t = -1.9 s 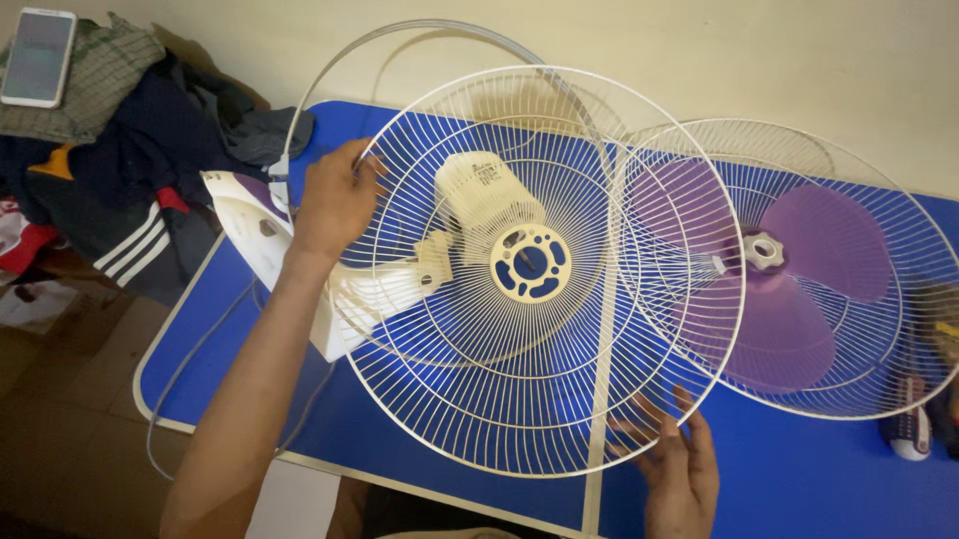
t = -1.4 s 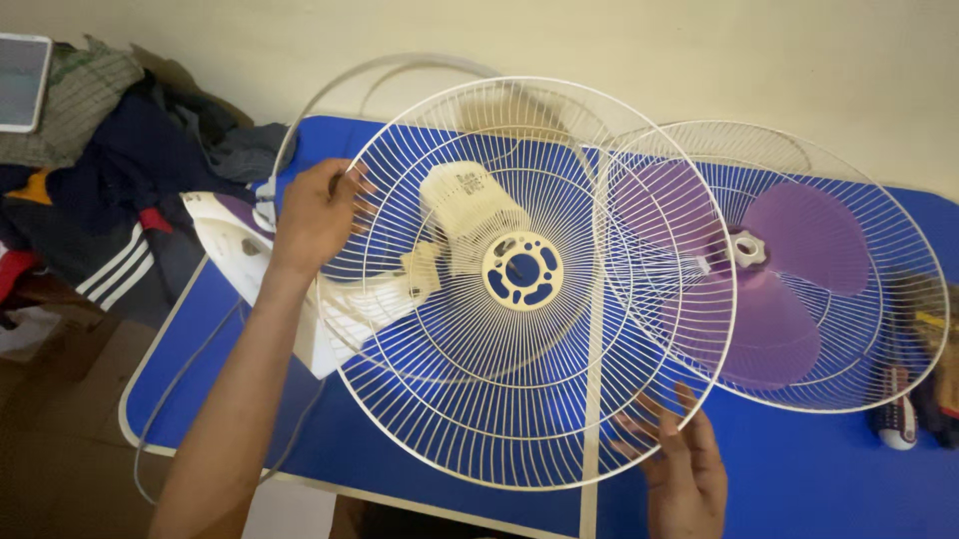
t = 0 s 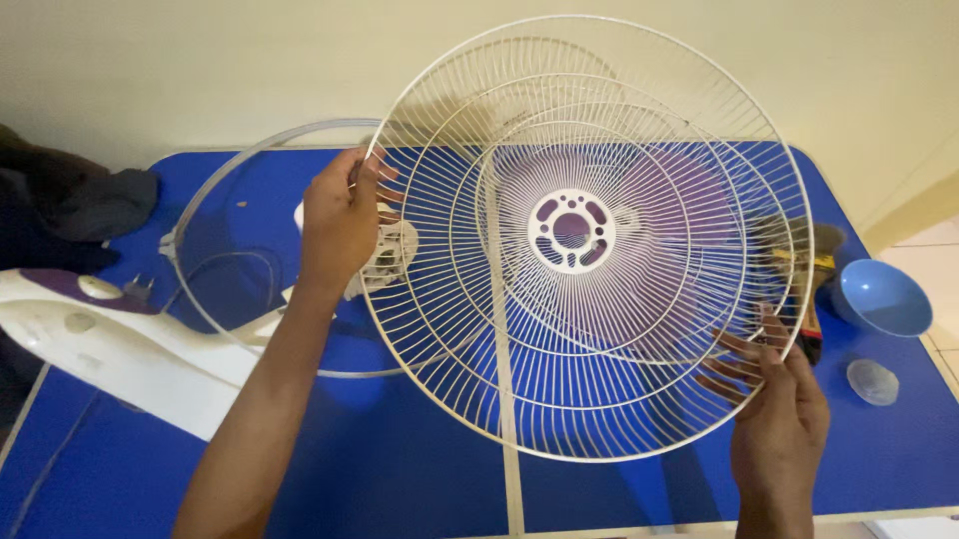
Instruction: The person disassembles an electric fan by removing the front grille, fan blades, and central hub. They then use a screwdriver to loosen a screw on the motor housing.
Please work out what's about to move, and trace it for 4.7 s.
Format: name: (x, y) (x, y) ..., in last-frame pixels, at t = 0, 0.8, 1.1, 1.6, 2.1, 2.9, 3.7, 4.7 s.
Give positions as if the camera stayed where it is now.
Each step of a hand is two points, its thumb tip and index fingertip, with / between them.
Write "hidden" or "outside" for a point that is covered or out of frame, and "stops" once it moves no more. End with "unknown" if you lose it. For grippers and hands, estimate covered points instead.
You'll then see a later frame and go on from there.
white wire rear fan grille with slotted hub plate: (572, 232) (637, 206) (638, 206) (629, 212) (626, 210) (608, 214) stops
grey plastic grille retaining ring: (336, 247) (336, 247) (336, 247) (336, 247) (336, 247) (336, 247) (333, 246) (309, 213)
left hand: (374, 160)/(387, 157) (461, 151)/(469, 150) (479, 156)/(482, 159) (480, 168)/(478, 167) (476, 170)/(476, 167) (442, 353)/(434, 301) (340, 381)/(344, 368) (276, 349)/(245, 294)
right hand: (774, 352)/(763, 315) (823, 286)/(813, 271) (811, 270)/(816, 262) (797, 268)/(807, 259) (791, 265)/(798, 262) (571, 298)/(580, 261) (364, 379)/(362, 355) (343, 365)/(339, 347)

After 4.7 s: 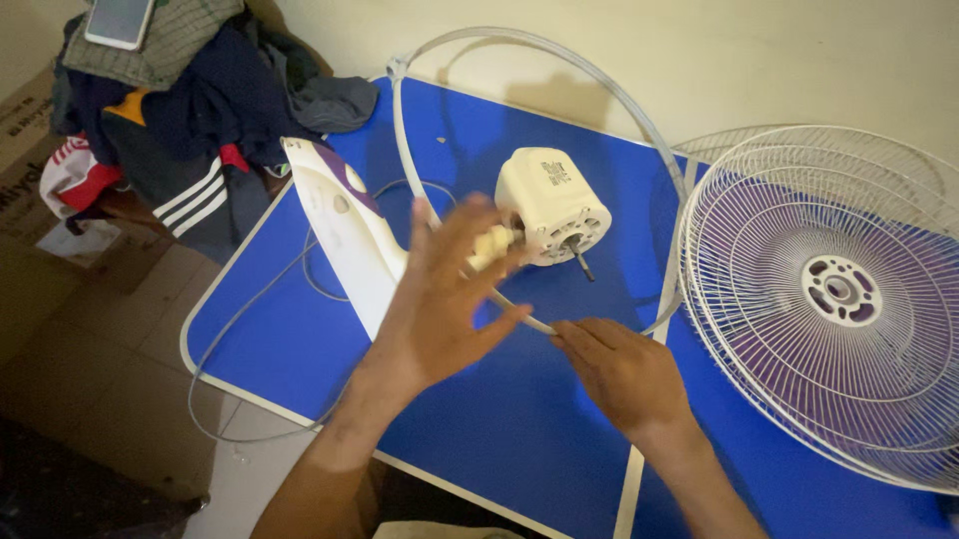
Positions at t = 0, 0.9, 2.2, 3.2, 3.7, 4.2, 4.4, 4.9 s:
grey plastic grille retaining ring: (539, 183) (518, 184) (594, 144) (897, 272) (880, 296) (848, 324) (847, 331) (828, 322)
left hand: (518, 307)/(523, 248) (442, 269)/(380, 177) (451, 294)/(388, 195) (768, 303)/(781, 247) (719, 311)/(728, 261) (727, 309)/(712, 247) (732, 308)/(718, 248) (709, 307)/(695, 251)
right hand: (556, 344)/(556, 325) (643, 352)/(671, 327) (730, 357)/(763, 318) outside outside outside outside (882, 396)/outside

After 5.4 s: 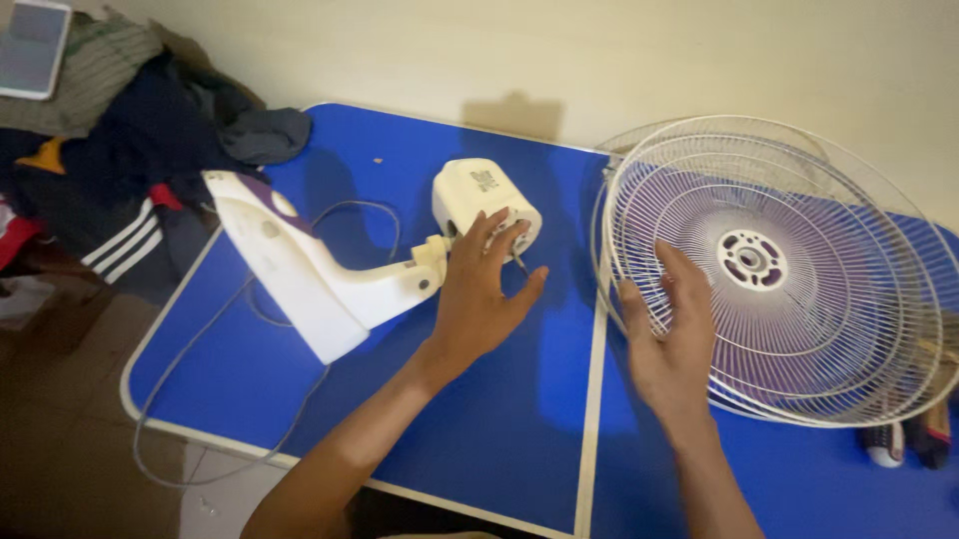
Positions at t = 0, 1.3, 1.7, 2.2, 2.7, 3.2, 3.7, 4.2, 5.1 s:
white fan body with motor and base: (378, 292) (382, 264) (387, 259) (362, 244) (368, 248) (366, 244) (368, 242) stops
left hand: (542, 273)/(523, 223) (433, 232)/(419, 200) (447, 230)/(420, 192) (435, 256)/(410, 207) (455, 250)/(414, 216) stops
right hand: (626, 289)/(660, 244) (458, 232)/(503, 185) (462, 224)/(504, 178) (489, 250)/(495, 230) (507, 261)/(504, 282) (502, 274)/(512, 276) (504, 264)/(513, 282) (501, 267)/(511, 280) (498, 273)/(512, 288)

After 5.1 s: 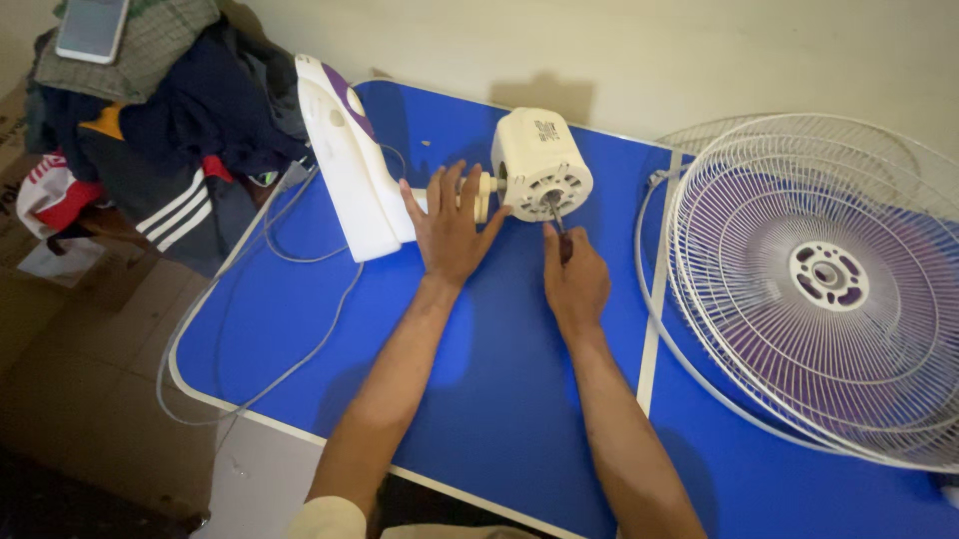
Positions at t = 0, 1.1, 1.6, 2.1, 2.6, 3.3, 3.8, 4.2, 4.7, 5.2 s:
screwdriver with stars-and-stripes handle: hidden outside outside outside outside outside (660, 284) (617, 268) (626, 259) (614, 257)
left hand: (505, 208)/(476, 168) (779, 516)/(790, 497) (949, 538)/outside outside outside outside (651, 277)/(655, 250) (605, 258)/(615, 250) (613, 253)/(629, 243) (594, 232)/(616, 231)
right hand: (549, 230)/(561, 249) (775, 535)/(788, 504) outside outside (951, 537)/outside outside (658, 324)/(675, 303) (617, 287)/(629, 288) (628, 282)/(636, 283) (627, 283)/(633, 286)

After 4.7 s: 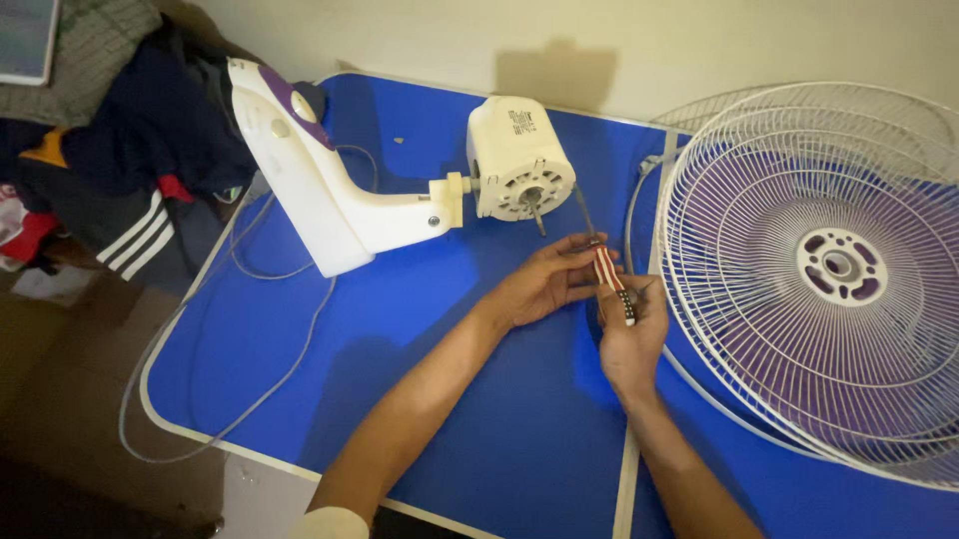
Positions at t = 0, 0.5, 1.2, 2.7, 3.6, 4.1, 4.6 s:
screwdriver with stars-and-stripes handle: (601, 258) (588, 256) (582, 255) stops
left hand: (587, 252)/(604, 239) (565, 230)/(590, 226) (557, 228)/(584, 227) stops
right hand: (603, 284)/(613, 284) (602, 285)/(608, 288) (596, 286)/(601, 286) (607, 284)/(593, 290) (597, 281)/(599, 282) (592, 285)/(598, 282) (579, 293)/(595, 277)

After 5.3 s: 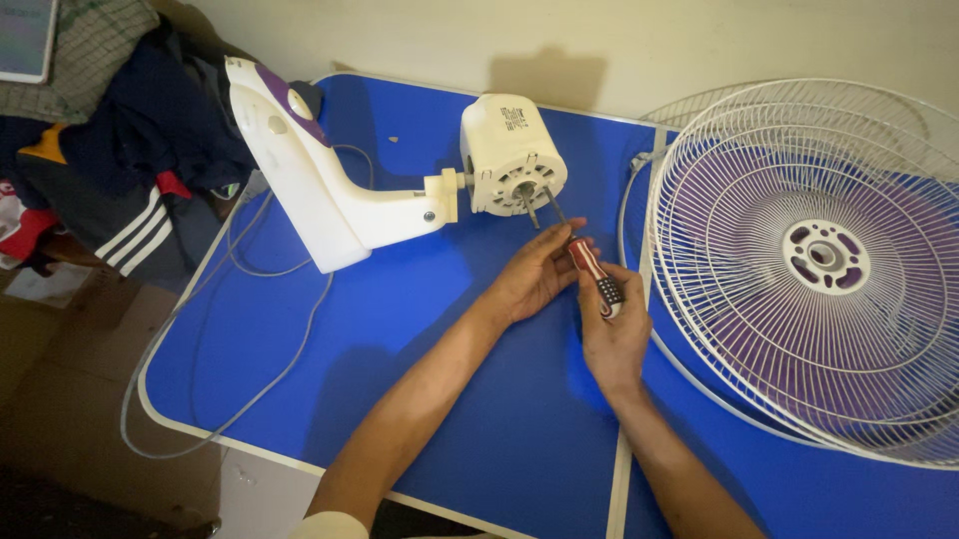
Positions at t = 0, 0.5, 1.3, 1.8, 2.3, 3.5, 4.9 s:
right hand: (586, 278)/(600, 271) (592, 276)/(607, 266) (596, 277)/(618, 262) (594, 277)/(601, 268) (595, 276)/(610, 261) (590, 276)/(615, 258) (586, 277)/(606, 265)

